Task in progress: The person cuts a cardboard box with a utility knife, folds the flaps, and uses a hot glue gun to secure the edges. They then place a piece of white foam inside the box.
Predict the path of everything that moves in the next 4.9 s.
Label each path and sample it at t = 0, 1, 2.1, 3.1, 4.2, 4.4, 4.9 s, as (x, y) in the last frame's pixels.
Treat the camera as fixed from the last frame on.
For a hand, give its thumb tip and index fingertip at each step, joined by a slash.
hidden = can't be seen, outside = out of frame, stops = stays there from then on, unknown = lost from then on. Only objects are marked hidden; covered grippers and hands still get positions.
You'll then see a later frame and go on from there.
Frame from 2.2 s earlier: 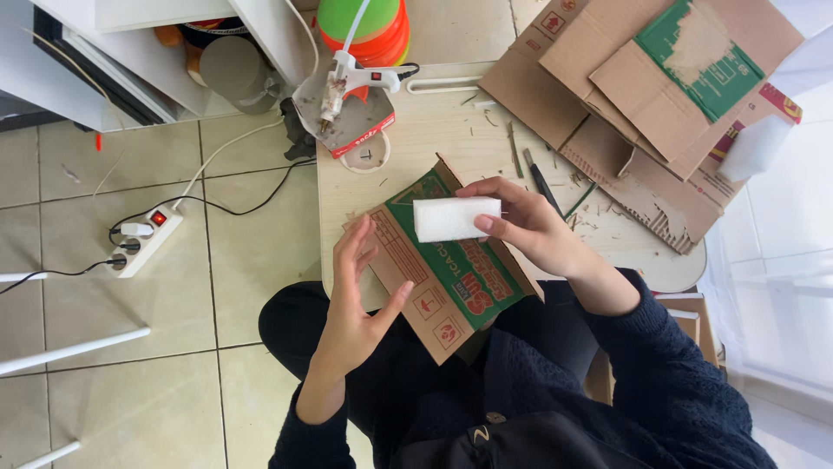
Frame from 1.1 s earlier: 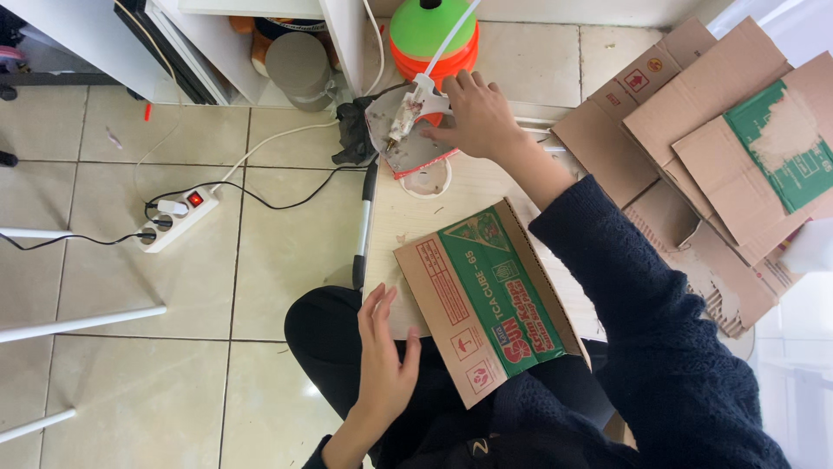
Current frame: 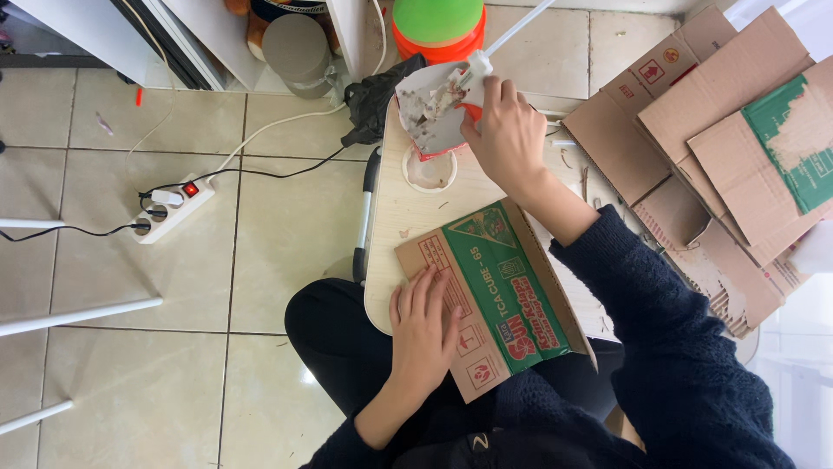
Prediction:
folded cardboard piece with green print: (492, 297) (494, 298) (498, 306) (440, 318) (427, 210) (440, 210) (440, 214)
white hot glue gun: (462, 83) (469, 96) (473, 131) (518, 153) (613, 88) (613, 90) (608, 93)
left hand: (457, 313)/(449, 278) (464, 323)/(456, 285) (466, 327)/(472, 294) (415, 312)/(388, 245) (395, 303)/(366, 292) (406, 299)/(391, 284) (402, 300)/(388, 285)
right hand: (471, 118)/(493, 98) (492, 150)/(480, 121) (476, 181)/(496, 151) (521, 192)/(539, 167) (571, 136)/(595, 112) (575, 136)/(597, 115) (571, 140)/(599, 128)

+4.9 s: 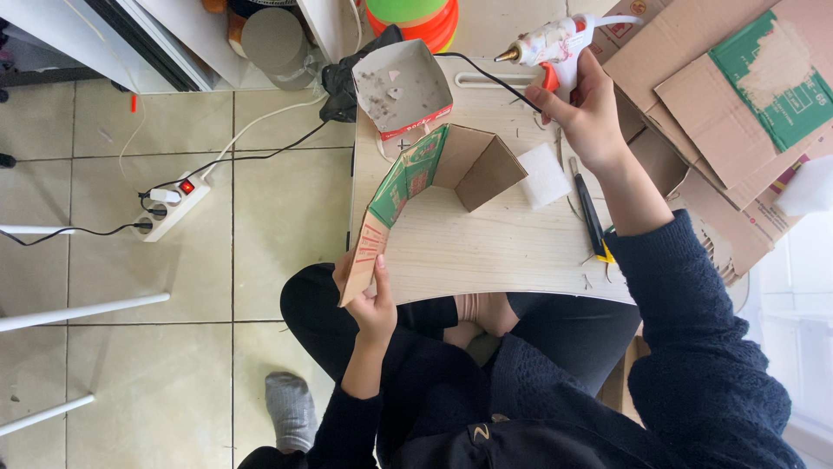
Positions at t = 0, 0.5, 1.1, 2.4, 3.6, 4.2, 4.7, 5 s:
folded cardboard piece with green print: (406, 180) (422, 302) (399, 271) stops
white hot glue gun: (556, 44) (551, 44) (478, 132) (464, 139) (468, 144) (466, 152) (474, 151) (470, 158)
left hand: (381, 268)/(365, 255) (357, 255)/(366, 232) (417, 252)/(417, 210) stops
right hand: (528, 97)/(554, 82) (527, 98)/(552, 84) (489, 162)/(504, 131) (489, 159)/(493, 144) (495, 162)/(498, 149) (492, 171)/(492, 153) (501, 170)/(502, 153) (493, 181)/(498, 159)

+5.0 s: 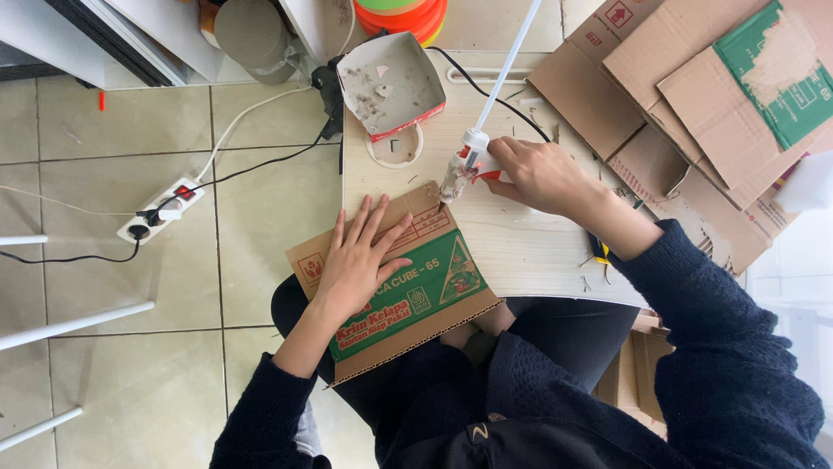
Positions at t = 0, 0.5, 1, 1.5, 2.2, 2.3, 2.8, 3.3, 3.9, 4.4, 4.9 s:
white hot glue gun: (466, 160) (468, 163) (476, 173) (476, 178) (464, 173) (468, 169) (474, 168) (464, 169) (461, 164) (473, 154) (453, 145)
right hand: (491, 185)/(496, 161) (496, 180)/(494, 163) (499, 199)/(502, 173) (504, 191)/(505, 178) (490, 194)/(490, 172) (492, 195)/(493, 170) (502, 187)/(498, 168) (493, 187)/(487, 167) (486, 184)/(484, 162) (503, 175)/(501, 154) (475, 164)/(481, 147)

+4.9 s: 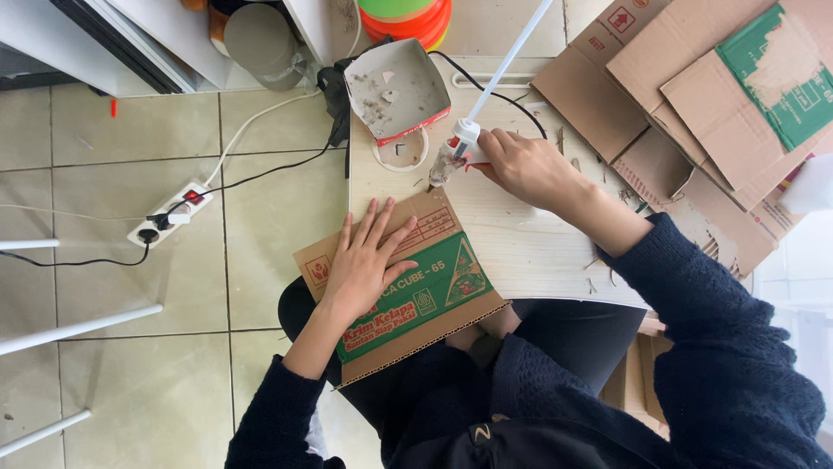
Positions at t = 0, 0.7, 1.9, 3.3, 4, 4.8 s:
white hot glue gun: (458, 149) (465, 177) (468, 154) (482, 165) (489, 155) (419, 62)
left hand: (419, 269)/(417, 224) (419, 269)/(417, 224) (419, 269)/(417, 224) (417, 269)/(417, 224) (419, 269)/(416, 225) (411, 269)/(366, 208)
right hand: (480, 167)/(486, 150) (493, 195)/(489, 173) (495, 175)/(494, 156) (507, 189)/(509, 166) (515, 179)/(518, 155) (432, 92)/(451, 70)

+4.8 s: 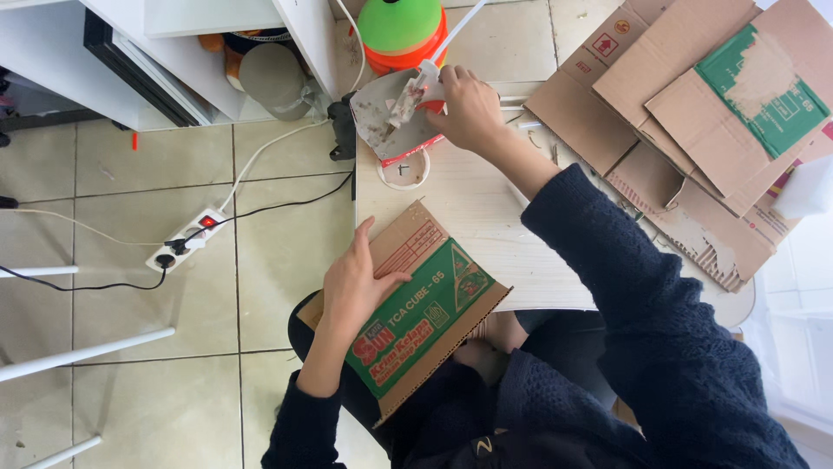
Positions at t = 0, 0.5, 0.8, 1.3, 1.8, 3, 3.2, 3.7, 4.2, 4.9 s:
folded cardboard piece with green print: (410, 313) (419, 320) (410, 311) (329, 258) (324, 250) (406, 236) (397, 237) (406, 234) (412, 229) (414, 228)
white foam block: hidden (536, 191) (536, 191) (578, 223) (593, 295) (571, 298) (560, 303) (537, 294) (499, 279) (495, 313)
left hand: (415, 282)/(370, 225) (389, 293)/(391, 287) (365, 308)/(362, 305) (292, 318)/(278, 320) (314, 328)/(294, 326) (443, 323)/(382, 300) (452, 343)/(410, 310) (442, 435)/(347, 452) (405, 385)/(368, 292) (439, 406)/(382, 270)
right hand: (431, 116)/(447, 96) (438, 103)/(453, 83) (511, 212)/(552, 144) (570, 257)/(589, 205) (597, 343)/(599, 267) (581, 343)/(529, 280) (568, 350)/(542, 259) (558, 317)/(527, 264) (474, 327)/(505, 274) (504, 372)/(494, 290)

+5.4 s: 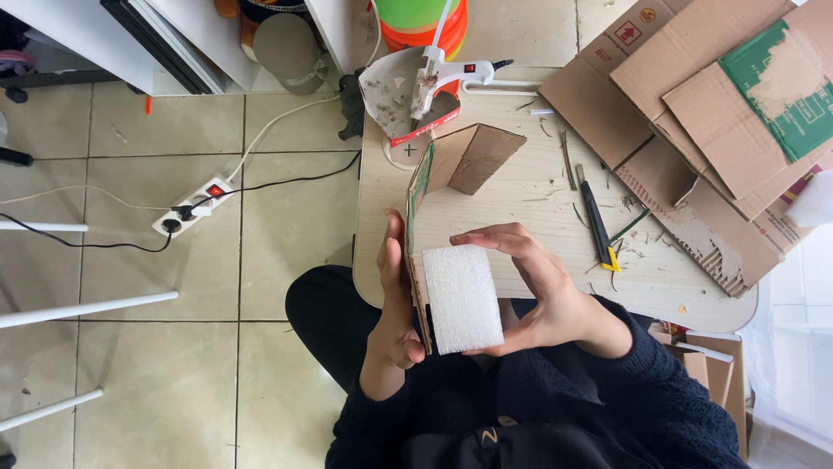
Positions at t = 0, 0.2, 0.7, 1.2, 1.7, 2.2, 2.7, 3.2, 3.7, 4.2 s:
folded cardboard piece with green print: (418, 202) (418, 204) (419, 199) (420, 199) (421, 195) (429, 194) (429, 195) (431, 195) (434, 198) (436, 200)
left hand: (417, 372)/(387, 242) (418, 375)/(392, 241) (424, 379)/(399, 239) (427, 379)/(399, 238) (431, 376)/(400, 239) (431, 369)/(405, 245) (430, 371)/(409, 247) (412, 353)/(409, 246) (425, 348)/(413, 247) (424, 349)/(411, 247)
right hand: (466, 358)/(477, 242) (462, 359)/(472, 243) (459, 359)/(468, 246) (460, 354)/(463, 247) (464, 353)/(461, 249) (453, 365)/(450, 293) (450, 364)/(450, 295) (452, 368)/(452, 295) (449, 371)/(456, 293) (445, 369)/(456, 297)

